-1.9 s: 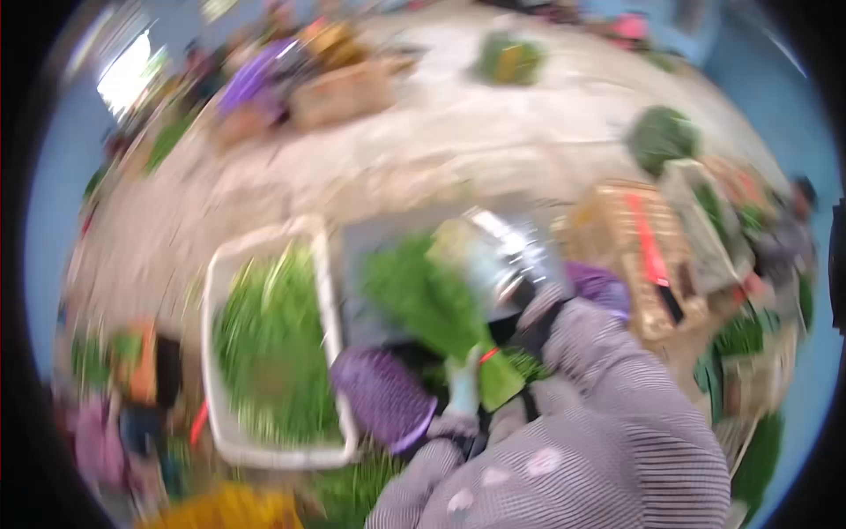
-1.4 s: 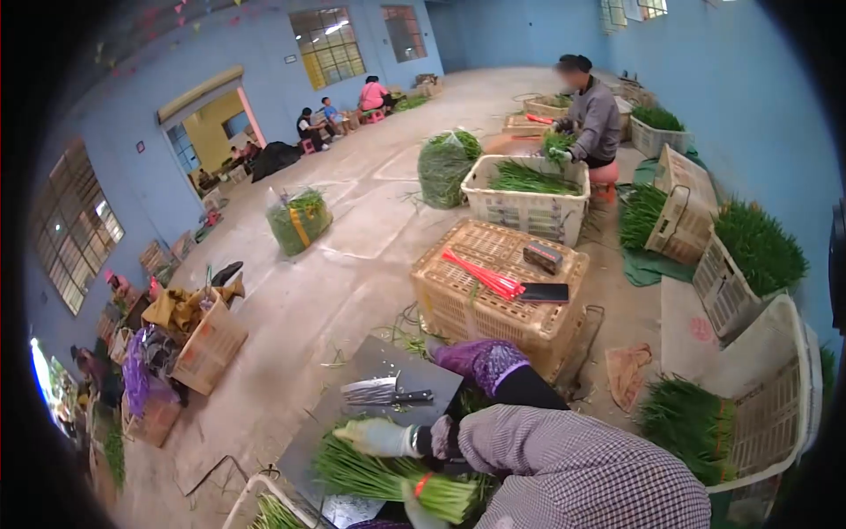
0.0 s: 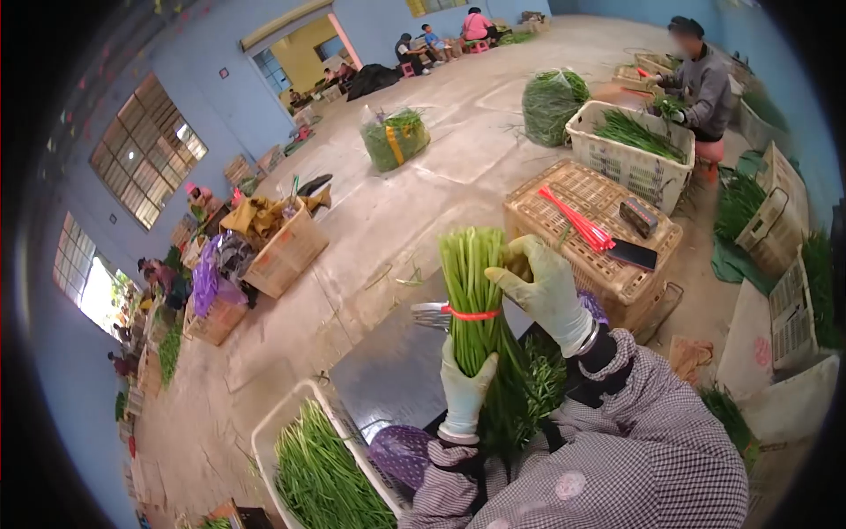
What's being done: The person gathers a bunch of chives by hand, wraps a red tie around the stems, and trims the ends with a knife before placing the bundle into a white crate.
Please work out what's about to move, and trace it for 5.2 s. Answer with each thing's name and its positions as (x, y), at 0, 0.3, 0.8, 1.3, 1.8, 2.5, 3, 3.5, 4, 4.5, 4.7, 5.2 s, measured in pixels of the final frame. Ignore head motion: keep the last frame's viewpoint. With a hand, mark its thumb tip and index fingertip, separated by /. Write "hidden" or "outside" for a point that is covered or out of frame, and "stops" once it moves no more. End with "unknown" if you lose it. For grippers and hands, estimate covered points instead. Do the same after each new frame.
chive bundle tied with red band: (481, 337) (481, 352) (491, 345) (489, 344) (494, 358) (493, 357) (659, 291) (727, 424) (704, 483) (709, 413) stops
cleaver with black handle: (431, 315) (431, 315) (431, 315) (431, 315) (431, 315) (431, 315) (431, 315) (431, 315) (431, 315) (431, 315) (431, 315) (456, 283)
left hand: (493, 354)/(460, 330) (488, 365)/(455, 343) (493, 369)/(458, 350) (490, 367)/(452, 349) (490, 377)/(457, 358) (494, 371)/(468, 355) (530, 328)/(523, 306) (451, 361)/(455, 360) (452, 368)/(456, 368) (445, 359)/(449, 359) (412, 367)/(409, 367) (434, 311)/(413, 302)
right hand: (495, 277)/(511, 254) (519, 250)/(524, 251) (514, 280)/(520, 267) (521, 292)/(528, 279) (534, 292)/(534, 281) (530, 348)/(533, 288) (634, 343)/(631, 296) (717, 434)/(725, 441) (714, 483)/(725, 488) (709, 383)/(713, 380) (545, 328)/(537, 315) (480, 300)/(477, 286)

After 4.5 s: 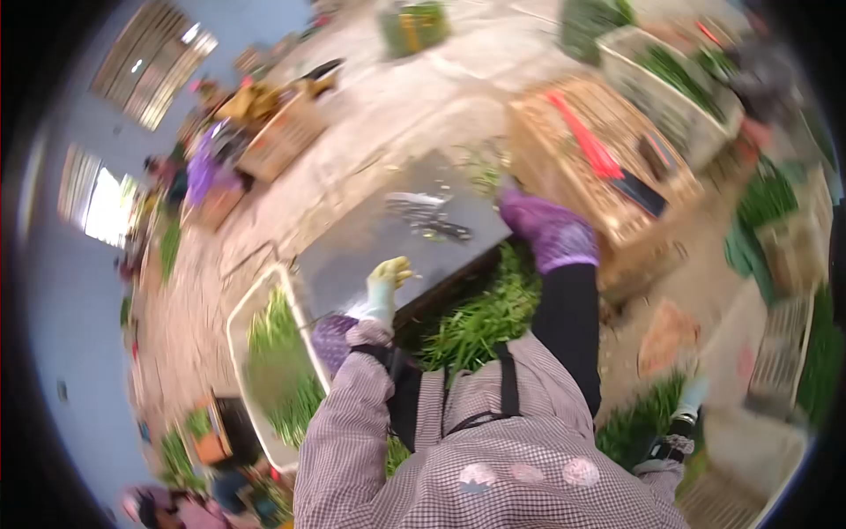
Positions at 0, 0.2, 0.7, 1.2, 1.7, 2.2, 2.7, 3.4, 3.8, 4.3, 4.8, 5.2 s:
cleaver with black handle: (426, 216) (426, 216) (440, 181) (450, 155) (424, 213) stops
single red tie: hidden hidden hidden hidden hidden hidden hidden (548, 159) (424, 284) (389, 286) (381, 234) (379, 243)
left hand: (397, 260)/(404, 260) (369, 263)/(368, 262) (404, 205)/(383, 193) (440, 181)/(428, 162) (488, 313)/(492, 305) (571, 177)/(576, 158) (592, 179)/(601, 152) (544, 148)/(560, 156) (376, 308)/(406, 316) (318, 345)/(333, 325) (359, 475)/(363, 463) (443, 446)/(446, 436)
right hand: (682, 373)/(687, 372) (508, 249)/(502, 232) (446, 200)/(447, 185) (456, 183)/(460, 163) (487, 176)/(495, 168) (592, 168)/(600, 170) (603, 170)/(606, 182) (559, 181)/(556, 197) (353, 232)/(354, 239) (358, 349)/(335, 349) (334, 314)/(316, 317) (364, 481)/(363, 479)

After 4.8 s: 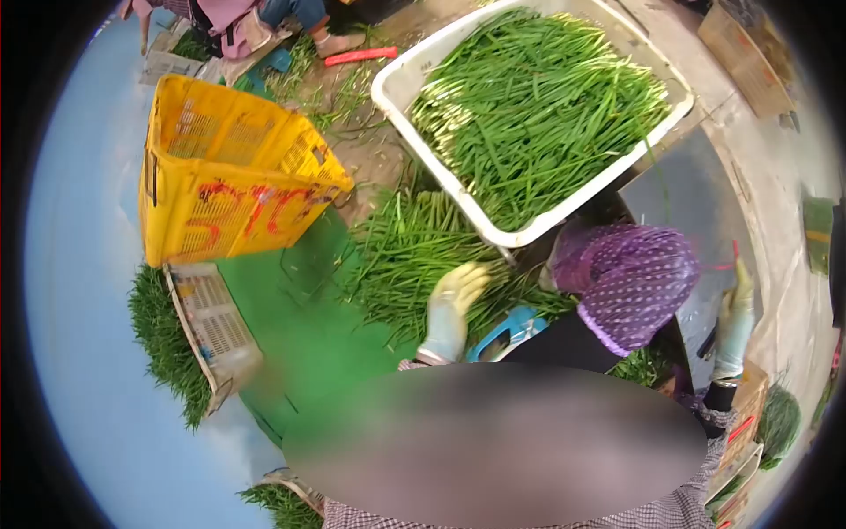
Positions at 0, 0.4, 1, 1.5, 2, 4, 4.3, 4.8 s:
left hand: (461, 277)/(479, 271) (476, 308)/(488, 307) (506, 302)/(504, 293) (534, 325)/(531, 309) (482, 332)/(479, 326) (460, 289)/(473, 286) (467, 288)/(479, 287) (474, 302)/(475, 298)
right hand: (724, 290)/(726, 263) (459, 294)/(459, 288) (476, 318)/(479, 315) (497, 299)/(500, 298) (475, 318)/(482, 309) (475, 286)/(494, 267) (473, 296)/(494, 270) (483, 292)/(498, 266)

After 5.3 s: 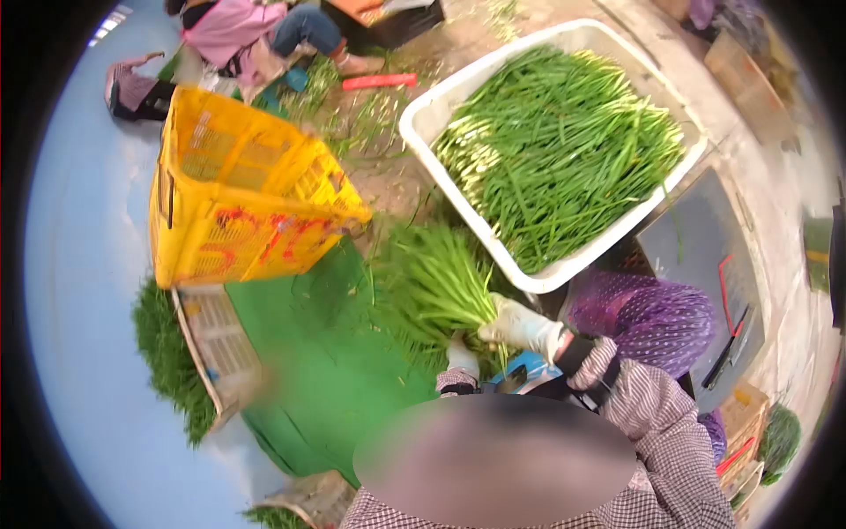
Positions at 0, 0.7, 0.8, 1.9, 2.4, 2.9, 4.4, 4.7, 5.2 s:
loose bunch of chives: (447, 288) (478, 331) (493, 344) (768, 298) (793, 371) (792, 392) (693, 370) (702, 400) (692, 415)
left hand: (471, 333)/(474, 327) (582, 419)/(601, 356) (604, 409)/(614, 343) (756, 344)/(768, 315) (769, 396)/(801, 333) (779, 368)/(785, 366) (704, 348)/(707, 340) (716, 398)/(720, 384) (709, 389)/(722, 392)
right hand: (481, 335)/(481, 315) (587, 376)/(590, 323) (622, 389)/(642, 349) (733, 316)/(738, 298) (806, 356)/(821, 334) unknown

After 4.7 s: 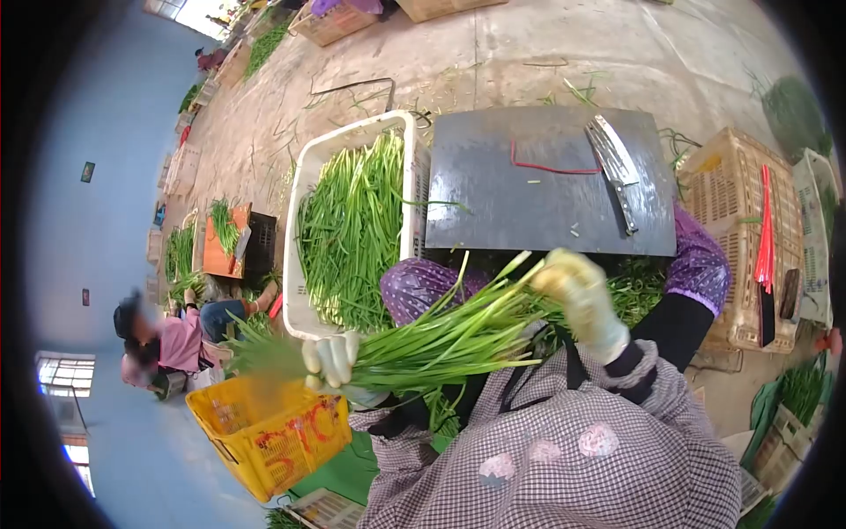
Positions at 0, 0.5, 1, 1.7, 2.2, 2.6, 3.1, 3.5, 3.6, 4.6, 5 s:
loose bunch of chives: (410, 354) (415, 369) (408, 352) (402, 363) (401, 344) (406, 338) (399, 323) (393, 315) (396, 312) stops
left hand: (314, 381)/(316, 370) (310, 379)/(314, 375) (319, 362)/(314, 354) (311, 377)/(312, 364) (306, 354)/(308, 344) (322, 344)/(323, 338) (313, 337)/(320, 334) (324, 337)/(333, 335) (320, 339)/(330, 337) (324, 332)/(328, 327) (338, 335)/(323, 326)
right hand: (542, 279)/(537, 288) (479, 280)/(463, 289) (525, 302)/(514, 296) (528, 305)/(524, 303) (555, 250)/(538, 266) (485, 317)/(469, 312) (478, 311)/(464, 306) (564, 275)/(547, 280) (547, 281)/(526, 290) (492, 284)/(487, 294) (546, 241)/(525, 249)

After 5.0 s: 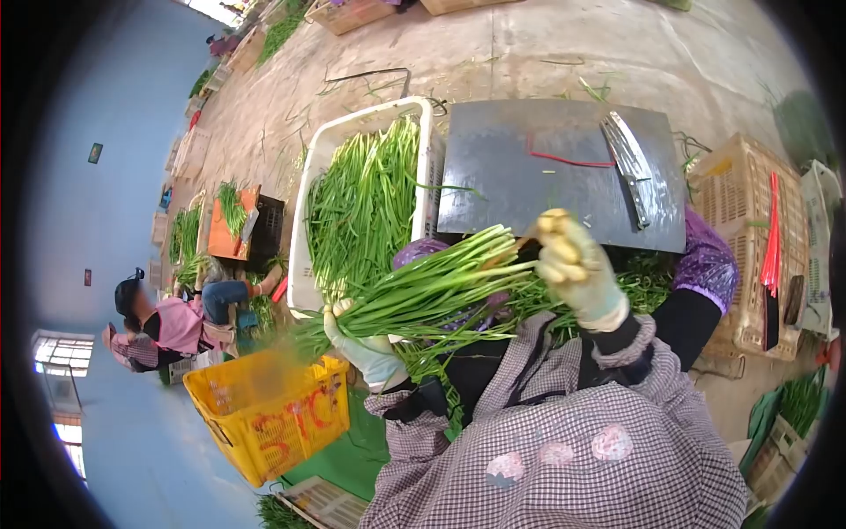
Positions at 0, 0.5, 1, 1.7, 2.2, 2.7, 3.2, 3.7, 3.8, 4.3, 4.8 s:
loose bunch of chives: (412, 294) (414, 289) (414, 289) (416, 287) (421, 283) (415, 285) (413, 283) (431, 281) (430, 279) (440, 281) (440, 281)
left hand: (346, 312)/(330, 304) (373, 305)/(336, 298) (372, 308)/(337, 305) (348, 311)/(341, 299) (358, 304)/(345, 297) (336, 310)/(340, 294) (343, 308)/(345, 292) (348, 302)/(354, 290) (351, 300)/(364, 287) (359, 300)/(369, 290) (351, 300)/(368, 284)
right hand: (566, 219)/(545, 226) (504, 256)/(504, 244) (551, 209)/(546, 212) (487, 344)/(479, 351) (508, 263)/(518, 250) (485, 245)/(502, 227) (426, 328)/(421, 318) (543, 253)/(543, 236) (521, 263)/(524, 238) (580, 242)/(567, 241) (637, 232)/(627, 239)

